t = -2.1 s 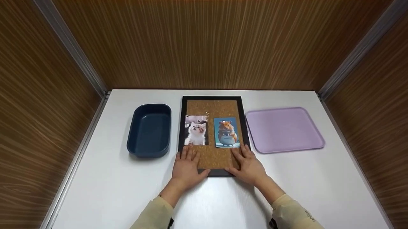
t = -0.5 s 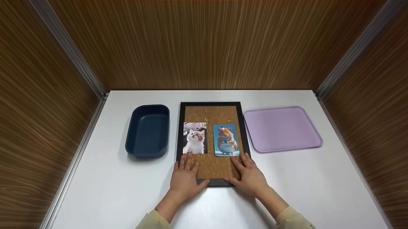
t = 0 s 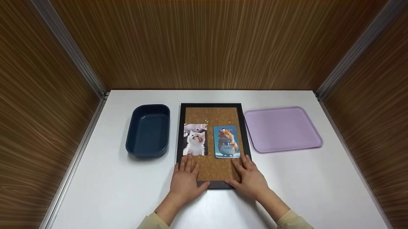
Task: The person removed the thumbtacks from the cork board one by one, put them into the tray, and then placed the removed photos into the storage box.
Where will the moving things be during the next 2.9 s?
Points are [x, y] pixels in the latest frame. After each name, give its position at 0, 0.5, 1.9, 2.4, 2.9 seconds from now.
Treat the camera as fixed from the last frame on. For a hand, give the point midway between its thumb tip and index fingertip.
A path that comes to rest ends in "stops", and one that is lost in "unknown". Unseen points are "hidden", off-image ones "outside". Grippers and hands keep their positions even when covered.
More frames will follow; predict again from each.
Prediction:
left hand: [207, 170] [207, 170] [222, 147] [227, 146] [228, 148]

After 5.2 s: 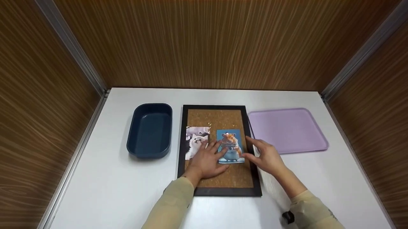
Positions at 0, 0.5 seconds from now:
right hand: [248, 145] [246, 130]

